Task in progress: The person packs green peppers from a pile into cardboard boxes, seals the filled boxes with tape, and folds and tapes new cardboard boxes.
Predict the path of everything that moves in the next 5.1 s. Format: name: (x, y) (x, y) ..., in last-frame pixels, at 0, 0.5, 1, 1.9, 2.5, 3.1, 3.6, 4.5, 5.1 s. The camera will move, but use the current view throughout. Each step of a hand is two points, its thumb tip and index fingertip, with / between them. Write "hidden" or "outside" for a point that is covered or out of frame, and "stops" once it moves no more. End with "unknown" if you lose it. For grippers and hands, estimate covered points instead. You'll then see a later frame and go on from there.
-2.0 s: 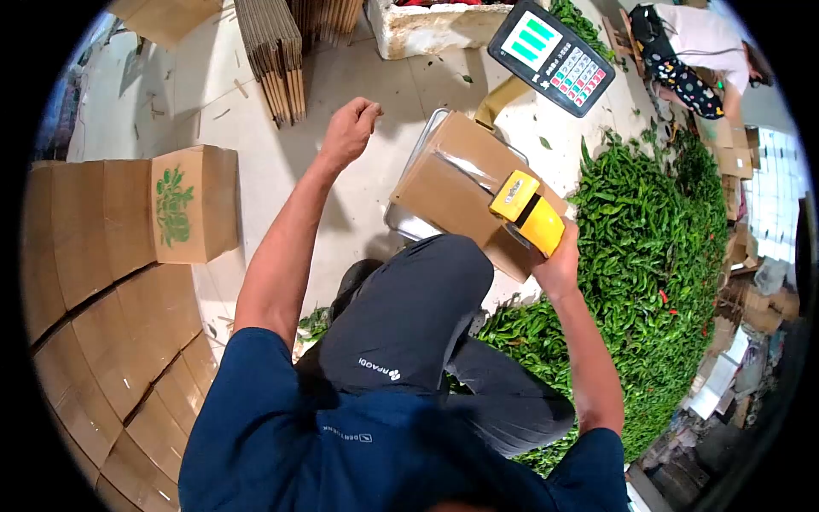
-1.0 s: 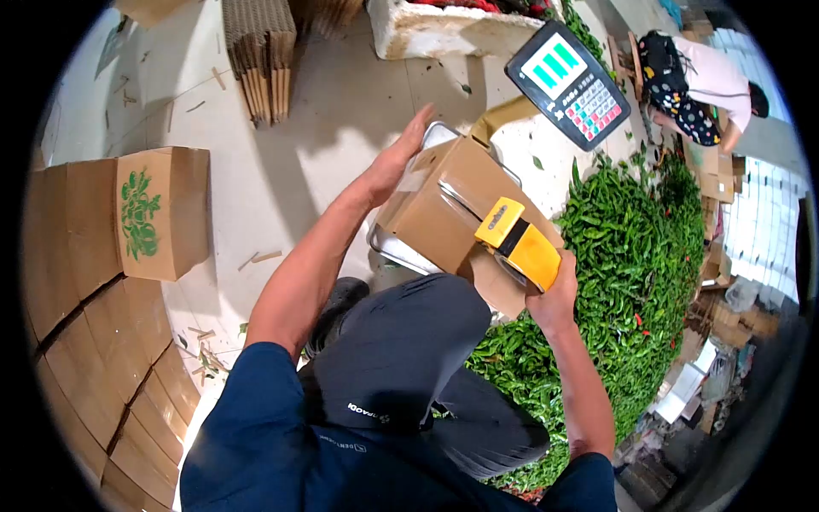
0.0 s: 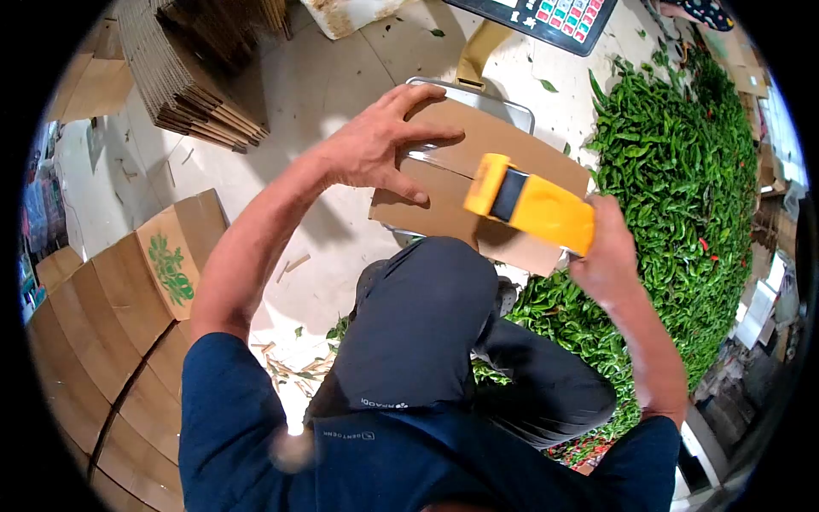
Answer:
sealed cardboard box with green print: (467, 177) (479, 184) (487, 188) (517, 196) (513, 194) (458, 171) (455, 175) (521, 211) (498, 222)
yellow tape dispenser: (529, 205) (575, 228) (582, 238) (528, 201) (579, 203) (567, 197) (580, 213) (543, 216) (538, 211)
left hand: (420, 197)/(456, 134) (514, 235)/(566, 193) (522, 236)/(567, 195) (583, 250)/(611, 215) (535, 194)/(543, 143) (372, 123)/(394, 132) (369, 110)/(385, 112) (495, 123)/(475, 94) (433, 173)/(380, 165)
right hand: (578, 244)/(585, 204) (604, 259)/(615, 229) (596, 260)/(610, 239) (534, 217)/(534, 199) (585, 223)/(590, 211) (565, 199)/(551, 182) (575, 229)/(564, 200) (547, 237)/(542, 203) (539, 231)/(545, 195)

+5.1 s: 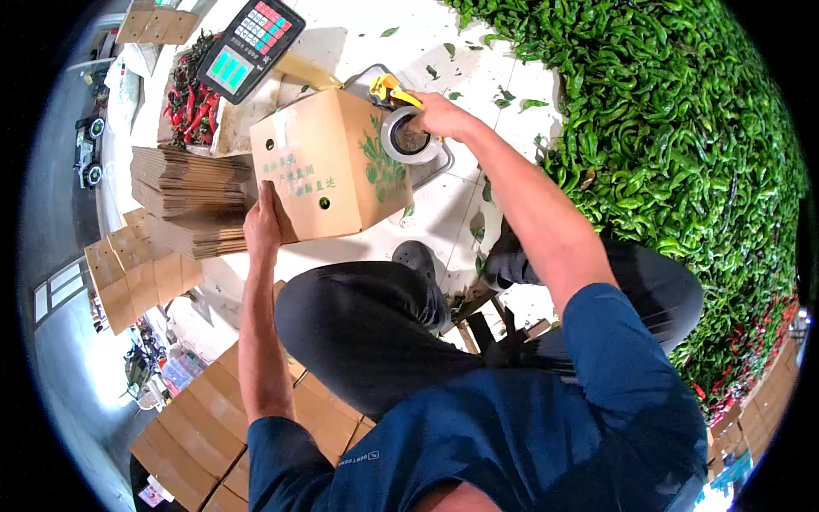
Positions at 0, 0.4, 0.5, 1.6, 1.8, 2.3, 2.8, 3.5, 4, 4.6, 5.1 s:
sealed cardboard box with green print: (330, 164) (331, 182) (330, 185) (308, 173) (307, 178) (301, 197) (283, 214) (294, 193) (262, 262) (254, 384) (257, 384)
yellow tape dispenser: (402, 118) (435, 199) (431, 169) (414, 179) (416, 224) (394, 221) (413, 183) (441, 127) stops
left hand: (264, 184)/(273, 198) (297, 226)/(315, 232) (325, 246)/(327, 245) (264, 207)/(285, 216) (264, 209)/(279, 211) (278, 226)/(297, 227) (276, 229)/(299, 227) (255, 191)/(229, 197) (241, 266)/(248, 254) (284, 382)/(276, 362) (289, 401)/(282, 380)
right hand: (414, 129)/(402, 103) (440, 217)/(447, 172) (437, 187)/(440, 143) (434, 194)/(417, 177) (427, 241)/(414, 199) (407, 250)/(398, 212) (387, 264)/(381, 250) (427, 140)/(438, 134) (332, 176)/(348, 183) (234, 342)/(227, 324) (321, 265)/(309, 247)

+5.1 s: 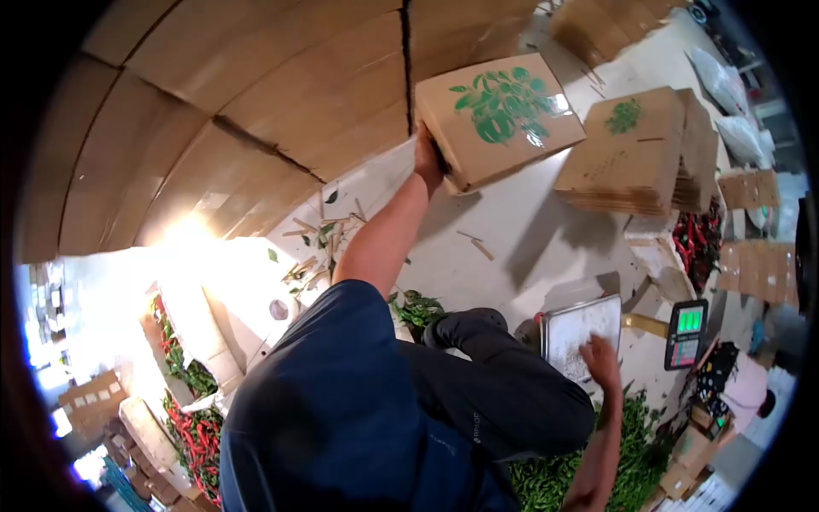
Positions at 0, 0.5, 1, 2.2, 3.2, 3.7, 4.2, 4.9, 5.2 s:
sealed cardboard box with green print: (499, 122) (494, 113) (500, 105) stops
foldable cardboard box with green print: hidden hidden hidden (655, 163) (568, 254) (634, 386) (642, 391) (623, 397) (625, 400)
left hand: (417, 116)/(445, 117) (438, 167)/(453, 175) (542, 214)/(547, 195) (644, 196)/(667, 170) (467, 262)/(472, 254) (609, 325)/(622, 333) (615, 333)/(629, 343) (648, 327)/(652, 300) (658, 310)/(664, 293)
right hand: (581, 349)/(591, 335) (527, 454)/(527, 453) (522, 443)/(535, 432) (542, 437)/(554, 425) (542, 440)/(551, 431) (586, 459)/(607, 454) (572, 455)/(599, 452) (614, 454)/(601, 458) (628, 448)/(612, 456)

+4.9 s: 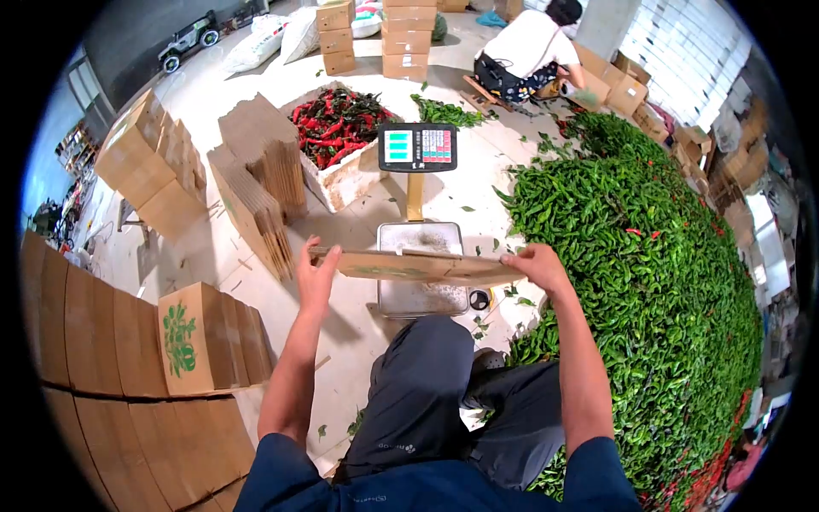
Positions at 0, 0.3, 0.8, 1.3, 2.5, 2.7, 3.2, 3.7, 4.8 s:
yellow tape dispenser: (482, 298) (482, 298) (482, 298) (482, 298) (482, 298) (482, 298) (485, 293) (487, 287) (473, 250)
foldable cardboard box with green print: (420, 266) (433, 254) (447, 244) (449, 256) (437, 256) (437, 259) (453, 256) (451, 253) (429, 262)
left hand: (336, 251)/(320, 240) (329, 232)/(322, 219) (366, 201)/(368, 202) (417, 204)/(409, 175) (400, 231)/(378, 212) (391, 230)/(382, 208) (464, 252)/(464, 218) (470, 247)/(464, 217) (453, 248)/(456, 215)
right hand: (504, 260)/(520, 266) (503, 237)/(523, 249) (502, 207)/(497, 207) (479, 231)/(511, 202) (467, 241)/(484, 230) (484, 241)/(496, 232) (500, 241)/(495, 243) (496, 291)/(501, 291) (491, 251)/(500, 235)

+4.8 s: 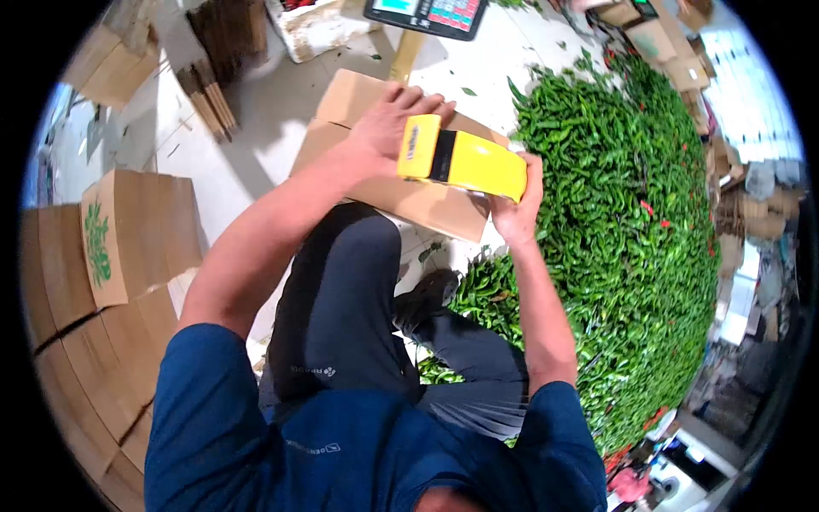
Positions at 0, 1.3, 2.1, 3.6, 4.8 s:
yellow tape dispenser: (461, 160) (453, 153) (439, 154) (546, 214) (477, 193)
foldable cardboard box with green print: (390, 160) (397, 155) (405, 166) (429, 153) (482, 181)
left hand: (432, 149)/(450, 104) (243, 96)/(249, 108) (327, 140)/(311, 139) (347, 157)/(366, 86) (503, 177)/(519, 138)
right hand: (486, 176)/(508, 157) (473, 183)/(504, 158) (449, 185)/(484, 156) (570, 237)/(584, 205) (454, 193)/(454, 186)

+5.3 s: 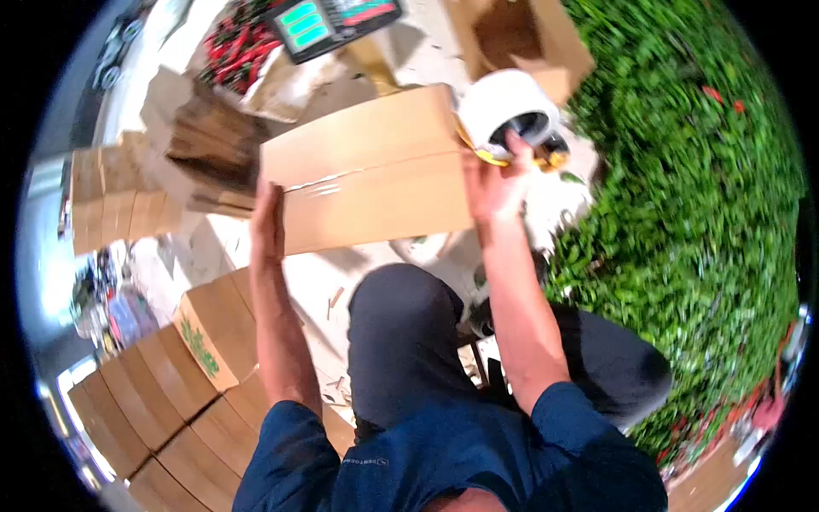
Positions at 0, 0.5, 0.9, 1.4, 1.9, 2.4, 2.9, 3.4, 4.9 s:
yellow tape dispenser: (512, 125) (427, 85) (359, 63) (276, 133) (436, 192) (452, 136) (525, 98) (447, 242) (575, 189)
foldable cardboard box with green print: (367, 170) (389, 152) (291, 191) (254, 242) (225, 189) (242, 174) (242, 174) (242, 174) hidden
open cardboard box: (518, 45) (518, 45) (518, 45) (518, 45) (518, 45) (518, 45) (546, 27) (363, 141) (508, 147)
left hand: (265, 183)/(272, 172) (306, 200)/(329, 189) (338, 273)/(347, 255) (302, 277)/(312, 273) (255, 190)/(281, 178) (409, 203)/(411, 197) (399, 211)/(403, 201) (339, 228)/(337, 200) (686, 245)/(681, 194)
right hand: (513, 134)/(506, 109) (526, 163)/(505, 150) (358, 80)/(368, 77) (282, 139)/(292, 138) (440, 203)/(449, 195) (480, 152)/(486, 117) (555, 118)/(563, 101) (489, 223)/(476, 196) (676, 266)/(708, 273)

